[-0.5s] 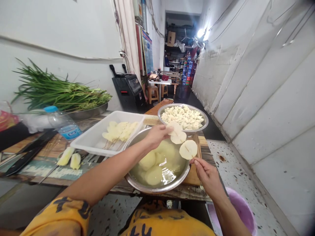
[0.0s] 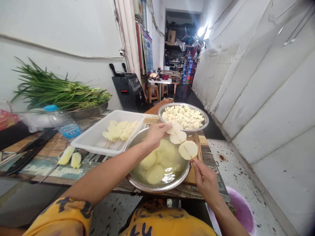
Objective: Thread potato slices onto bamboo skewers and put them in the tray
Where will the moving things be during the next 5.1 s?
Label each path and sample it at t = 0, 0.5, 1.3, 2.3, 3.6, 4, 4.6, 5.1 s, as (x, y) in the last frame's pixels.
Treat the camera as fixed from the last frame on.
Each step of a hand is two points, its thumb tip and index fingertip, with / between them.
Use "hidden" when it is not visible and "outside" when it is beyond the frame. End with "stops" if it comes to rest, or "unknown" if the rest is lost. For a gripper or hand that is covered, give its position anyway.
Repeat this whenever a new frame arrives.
bamboo skewer: (190, 154) (189, 152) (121, 129) (185, 150) (189, 150) (187, 151) (182, 150) (118, 125)
potato slice: (188, 150) (187, 149) (119, 123) (183, 146) (188, 144) (186, 143) (180, 142) (119, 116)
potato slice: (178, 137) (177, 136) (114, 110) (174, 132) (181, 129) (177, 129) (172, 129) (118, 105)
potato slice: (173, 128) (172, 127) (111, 99) (169, 119) (174, 117) (170, 117) (165, 118) (118, 95)
left hand: (174, 123)/(173, 127) (171, 122)/(173, 125) (110, 95)/(113, 98) (168, 115)/(167, 119) (179, 125)/(182, 127) (186, 139)/(187, 139) (179, 137)/(182, 138) (125, 114)/(123, 114)
right hand: (194, 164)/(190, 162) (193, 163)/(188, 160) (202, 165)/(197, 161) (190, 156)/(186, 163) (190, 154)/(184, 158) (188, 153)/(182, 157) (183, 155)/(180, 153) (200, 162)/(197, 159)

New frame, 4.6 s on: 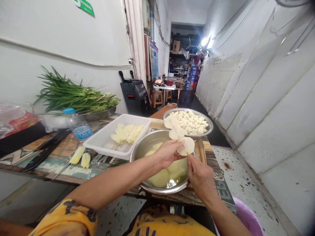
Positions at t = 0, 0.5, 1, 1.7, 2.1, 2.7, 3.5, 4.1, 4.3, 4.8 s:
bamboo skewer: (188, 154) (127, 128) (125, 140) hidden hidden hidden hidden hidden hidden hidden
potato slice: (186, 146) (128, 119) (128, 135) hidden hidden hidden hidden hidden hidden hidden
potato slice: (177, 133) (127, 109) hidden hidden hidden hidden hidden hidden hidden hidden
potato slice: (171, 123) (128, 100) hidden hidden hidden hidden hidden hidden hidden hidden
bamboo skewer: hidden hidden hidden (206, 167) (206, 168) (215, 165) (196, 167) (188, 164) (190, 170) (191, 161)
potato slice: hidden hidden hidden hidden hidden hidden (168, 139) (178, 134) (178, 136) (176, 130)
left hand: (185, 142)/(188, 143) (133, 118)/(132, 118) (137, 130)/(133, 130) (177, 162)/(179, 156) (176, 155)/(176, 153) (163, 155)/(165, 149) (171, 136)/(170, 136) (178, 137)/(176, 133) (179, 138)/(178, 136) (176, 130)/(174, 130)
right hand: (188, 159)/(185, 157) (206, 167)/(202, 164) (212, 162)/(212, 161) (206, 158)/(207, 156) (208, 157)/(208, 163) (220, 177)/(217, 173) (207, 184)/(199, 175) (200, 183)/(194, 169) (196, 183)/(192, 167) (197, 175)/(192, 163)

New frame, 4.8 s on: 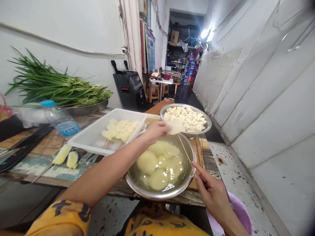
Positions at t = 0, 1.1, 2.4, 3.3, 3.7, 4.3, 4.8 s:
potato slice: (174, 127) (180, 129) (177, 129) (178, 130) (180, 132) (181, 132) (186, 138)
left hand: (174, 127)/(171, 128) (178, 130)/(175, 131) (174, 129)/(173, 128) (178, 130)/(174, 131) (181, 131)/(175, 133) (180, 131)/(177, 132) (187, 138)/(181, 139)
right hand: (196, 176)/(190, 163) (194, 164)/(186, 163) (194, 169)/(189, 165) (194, 165)/(189, 164) (194, 165)/(188, 163) (199, 167)/(193, 169) (195, 161)/(188, 163)

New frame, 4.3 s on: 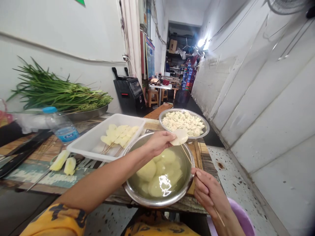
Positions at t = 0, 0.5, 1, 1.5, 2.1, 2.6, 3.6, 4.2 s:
bamboo skewer: (192, 166) (191, 164) (191, 160) (200, 162) (196, 164) (195, 164) (188, 166) (187, 166)
potato slice: (179, 137) (184, 142) (188, 151) (198, 153) (195, 156) (193, 157) (187, 164) (188, 165)
potato slice: hidden hidden hidden hidden hidden (159, 151) (171, 130) (169, 128)
left hand: (178, 136)/(175, 137) (185, 142)/(179, 144) (186, 152)/(184, 152) (175, 179)/(170, 175) (168, 144)/(163, 146) (160, 147)/(162, 146) (169, 126)/(167, 127) (167, 131)/(165, 128)
right hand: (197, 172)/(191, 174) (192, 166)/(186, 168) (192, 163)/(187, 162) (201, 167)/(196, 167) (198, 171)/(193, 169) (197, 172)/(192, 172) (193, 177)/(187, 179) (193, 178)/(187, 180)

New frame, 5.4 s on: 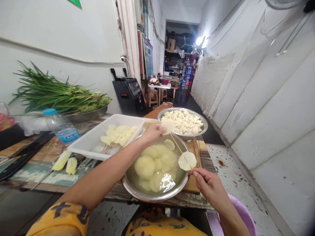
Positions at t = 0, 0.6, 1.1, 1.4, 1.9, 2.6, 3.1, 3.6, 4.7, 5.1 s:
potato slice: (188, 161) (187, 160) (186, 161) (185, 160) (184, 161) (186, 153) (186, 154) (182, 156) (188, 157) (187, 160)
potato slice: (167, 127) (168, 129) (168, 130) (169, 130) (171, 131) (182, 139) (182, 141) (175, 143) (181, 143) (179, 147)
potato slice: hidden hidden hidden hidden hidden hidden hidden hidden (170, 153) (166, 130)
left hand: (168, 129)/(168, 130) (169, 131)/(167, 133) (166, 129)/(168, 127) (167, 130)/(167, 129) (171, 131)/(169, 134) (177, 139)/(179, 139) (180, 146)/(184, 143) (180, 145)/(182, 143) (169, 151)/(169, 151) (167, 130)/(167, 129)
right hand: (193, 172)/(187, 175) (192, 171)/(187, 173) (192, 173)/(186, 175) (191, 173)/(185, 174) (189, 173)/(183, 174) (190, 165)/(184, 164) (190, 167)/(185, 165) (186, 169)/(181, 169) (194, 169)/(188, 170) (192, 173)/(187, 173)

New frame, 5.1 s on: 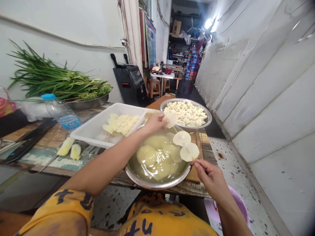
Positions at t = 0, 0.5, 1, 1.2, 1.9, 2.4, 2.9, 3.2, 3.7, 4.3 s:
bamboo skewer: (190, 153) (190, 153) (189, 152) (190, 152) (190, 152) (191, 154) (188, 155) (188, 153) (192, 146) (126, 116)
potato slice: (190, 152) (190, 151) (189, 150) (189, 151) (190, 151) (191, 152) (186, 152) (187, 150) (191, 143) (127, 109)
potato slice: (182, 138) (182, 138) (182, 137) (182, 137) (182, 138) (184, 138) (180, 138) (181, 136) (187, 129) (125, 99)
potato slice: (169, 121) (169, 117) (171, 120) (170, 120) (172, 124) (175, 124) (173, 125) (174, 125) (181, 118) (121, 89)
left hand: (170, 121)/(170, 120) (168, 119)/(168, 120) (171, 120)/(172, 122) (169, 118)/(171, 121) (172, 122)/(173, 124) (173, 122)/(174, 126) (172, 123)/(170, 128) (174, 122)/(172, 127) (183, 133)/(183, 137) (129, 105)/(124, 105)
right hand: (195, 164)/(189, 164) (194, 164)/(188, 164) (194, 162)/(188, 162) (195, 164)/(189, 162) (195, 163)/(189, 162) (196, 165)/(189, 164) (193, 163)/(186, 164) (192, 163)/(186, 163) (193, 156)/(187, 153) (204, 160)/(202, 156)

